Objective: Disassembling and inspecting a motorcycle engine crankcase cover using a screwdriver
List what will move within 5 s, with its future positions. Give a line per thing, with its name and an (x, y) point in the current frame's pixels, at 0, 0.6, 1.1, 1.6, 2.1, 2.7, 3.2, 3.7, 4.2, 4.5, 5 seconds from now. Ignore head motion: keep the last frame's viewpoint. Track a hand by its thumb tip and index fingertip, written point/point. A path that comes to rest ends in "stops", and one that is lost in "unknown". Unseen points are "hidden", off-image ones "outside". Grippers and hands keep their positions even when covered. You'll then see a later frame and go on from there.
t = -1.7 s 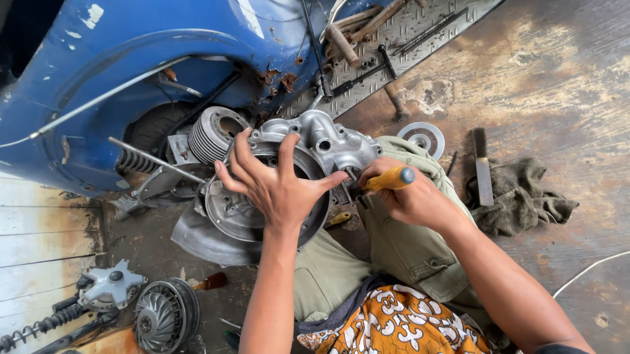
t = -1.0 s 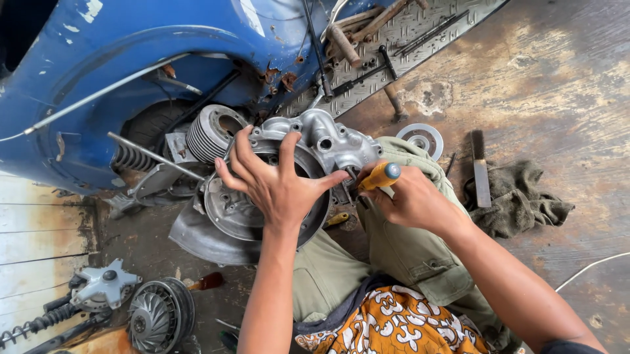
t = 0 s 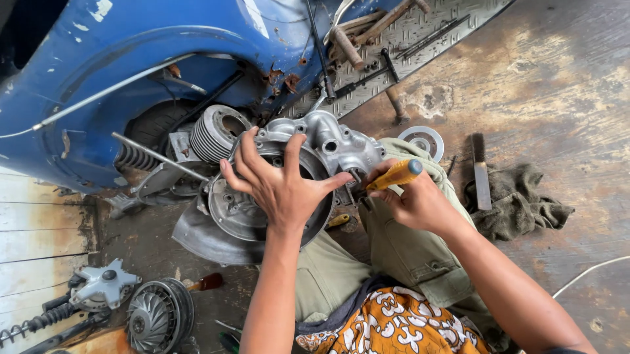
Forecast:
silver engine crankcase half: (282, 189) (282, 187) (275, 181) (272, 184) (268, 190) (266, 193) stops
yellow-handled screwdriver: (389, 178) (464, 157) (444, 163) (428, 181) (396, 205) (388, 212) (393, 201) (382, 212) (377, 221) (376, 217) (378, 213)
left hand: (358, 168)/(300, 137) (354, 169)/(296, 135) (352, 166)/(295, 139) (352, 168)/(293, 140) (349, 168)/(291, 140) (351, 170)/(291, 141) (350, 173)/(289, 140) (351, 173)/(289, 139) (345, 171)/(288, 138) (349, 171)/(288, 137) (352, 173)/(289, 138)
right hand: (377, 196)/(373, 188) (436, 164)/(447, 150) (429, 168)/(436, 154) (397, 190)/(406, 174) (376, 209)/(376, 195) (374, 216)/(368, 199) (374, 204)/(372, 197) (363, 219)/(357, 209) (359, 225)/(351, 213) (358, 222)/(350, 209) (358, 217)/(356, 207)

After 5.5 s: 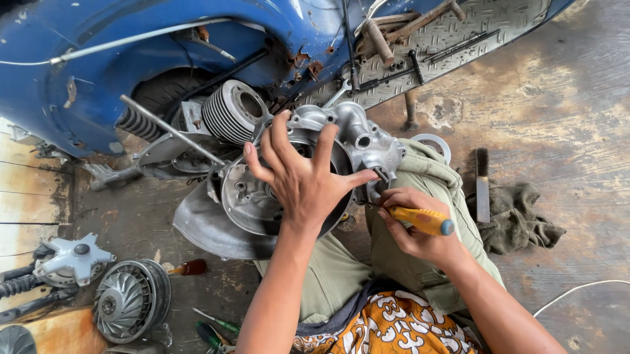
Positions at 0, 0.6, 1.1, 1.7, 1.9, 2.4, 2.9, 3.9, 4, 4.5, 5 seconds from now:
yellow-handled screwdriver: (409, 215) (406, 217) (463, 214) (448, 218) (439, 223) (440, 218) (415, 218) (406, 216) (408, 218) (413, 215) (412, 213)
left hand: (388, 170)/(331, 123) (387, 170)/(333, 124) (367, 173)/(336, 135) (362, 145)/(324, 118) (361, 144)/(320, 118) (360, 141)/(320, 117) stops
right hand: (384, 217)/(387, 206) (385, 221)/(385, 206) (431, 214)/(442, 205) (416, 208)/(420, 200) (407, 211)/(412, 202) (407, 208)/(411, 198) (389, 202)/(395, 190) (381, 192)/(391, 187) (384, 192)/(393, 193) (385, 192)/(393, 187) (386, 193)/(390, 183)

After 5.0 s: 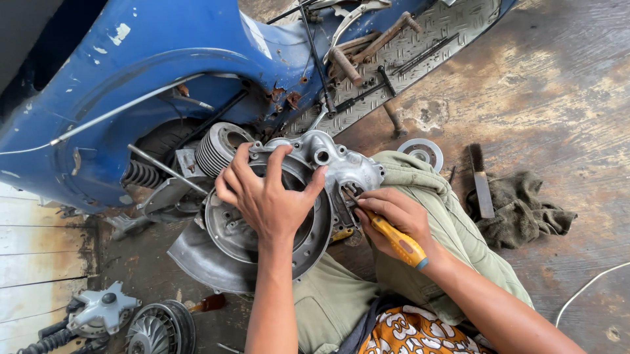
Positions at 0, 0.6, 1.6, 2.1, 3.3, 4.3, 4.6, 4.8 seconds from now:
yellow-handled screwdriver: (387, 229) (389, 224) (393, 229) (384, 238) (389, 228) (395, 232) (401, 232) (422, 222)
right hand: (360, 212)/(360, 202) (361, 209)/(361, 200) (366, 203)/(368, 203) (362, 205)/(362, 203) (362, 205)/(363, 201) (369, 209)/(369, 206) (374, 207)/(375, 212) (390, 204)/(389, 211)

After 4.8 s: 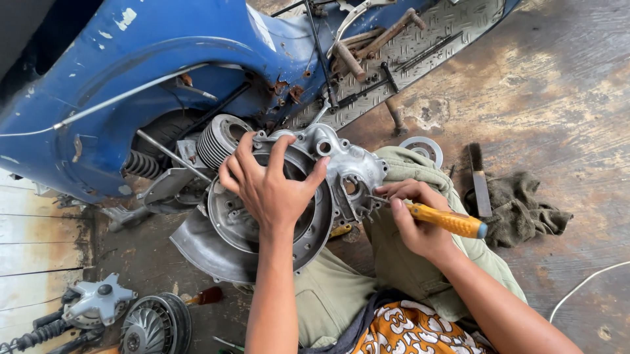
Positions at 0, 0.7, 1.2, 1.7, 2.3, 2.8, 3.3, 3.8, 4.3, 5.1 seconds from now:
silver engine crankcase half: (282, 201) (291, 194) (290, 195) (288, 198) (284, 201) (283, 207) (275, 212) (278, 208) stops
yellow-handled screwdriver: (426, 214) (430, 230) (408, 243) (399, 242) (412, 229) (422, 216) (379, 201) (403, 242) (377, 236) (375, 246)
left hand: (329, 154)/(292, 138) (336, 161)/(297, 142) (339, 164)/(298, 144) (339, 165)/(299, 146) (336, 163)/(299, 145) (322, 179)/(303, 157) (311, 186)/(302, 185) (312, 171)/(294, 163) (322, 168)/(292, 159) (330, 166)/(290, 157)
right hand: (395, 196)/(394, 203) (395, 215)/(397, 216) (374, 228)/(376, 223) (366, 228)/(367, 223) (377, 220)/(376, 219) (391, 211)/(388, 206) (339, 199)/(339, 189) (374, 228)/(372, 222) (351, 219)/(351, 210) (347, 224)/(349, 218)

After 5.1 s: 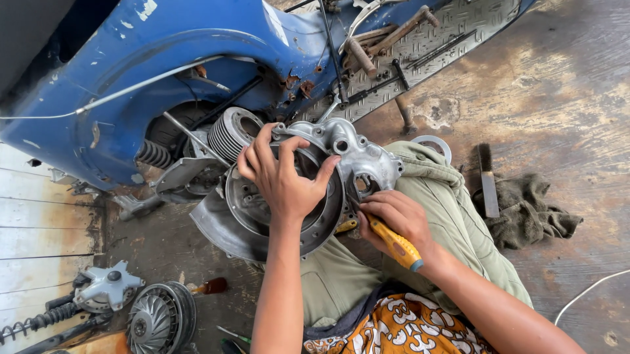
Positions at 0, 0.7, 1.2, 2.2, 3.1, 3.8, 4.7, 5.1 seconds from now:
silver engine crankcase half: (296, 192) (294, 192) (294, 193) (292, 197) (293, 197) (294, 197) (292, 207) (302, 212)
yellow-handled screwdriver: (386, 234) (392, 235) (396, 234) (406, 231) (387, 239) (392, 242) (411, 235) (410, 223)
left hand: (344, 153)/(305, 144) (343, 153)/(304, 144) (343, 154)/(304, 145) (342, 155)/(304, 145) (343, 154)/(303, 144) (342, 153)/(304, 144) (346, 192)/(304, 156) (342, 190)/(302, 162)
right hand: (358, 212)/(360, 206) (359, 216)/(362, 212) (362, 214)/(365, 213) (375, 215)/(376, 217) (359, 217)/(361, 211) (358, 223)/(364, 220) (373, 225)/(376, 205) (379, 209)/(381, 205)

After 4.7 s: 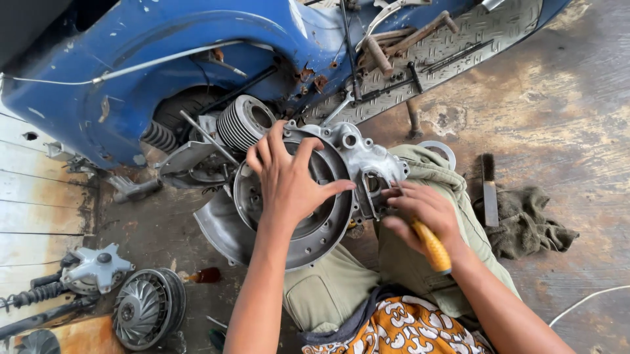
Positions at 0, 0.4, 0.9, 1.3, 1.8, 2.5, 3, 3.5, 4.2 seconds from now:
silver engine crankcase half: (303, 196) (313, 202) (321, 198) (321, 199) (322, 196) (326, 198) stops
yellow-handled screwdriver: (421, 231) (421, 219) (457, 249) (431, 248) (439, 239) (432, 239) (436, 235) (436, 235) (433, 242)
left hand: (359, 185)/(319, 146) (354, 183)/(315, 152) (360, 172)/(322, 145) (372, 199)/(340, 159) (348, 245)/(357, 214) (352, 242)/(356, 215) (353, 244)/(360, 204) (353, 242)/(354, 197) (352, 242)/(352, 196)
right hand: (384, 219)/(389, 200) (391, 203)/(393, 200) (431, 225)/(419, 210) (403, 232)/(400, 226) (408, 229)/(412, 220) (402, 226)/(406, 218) stops

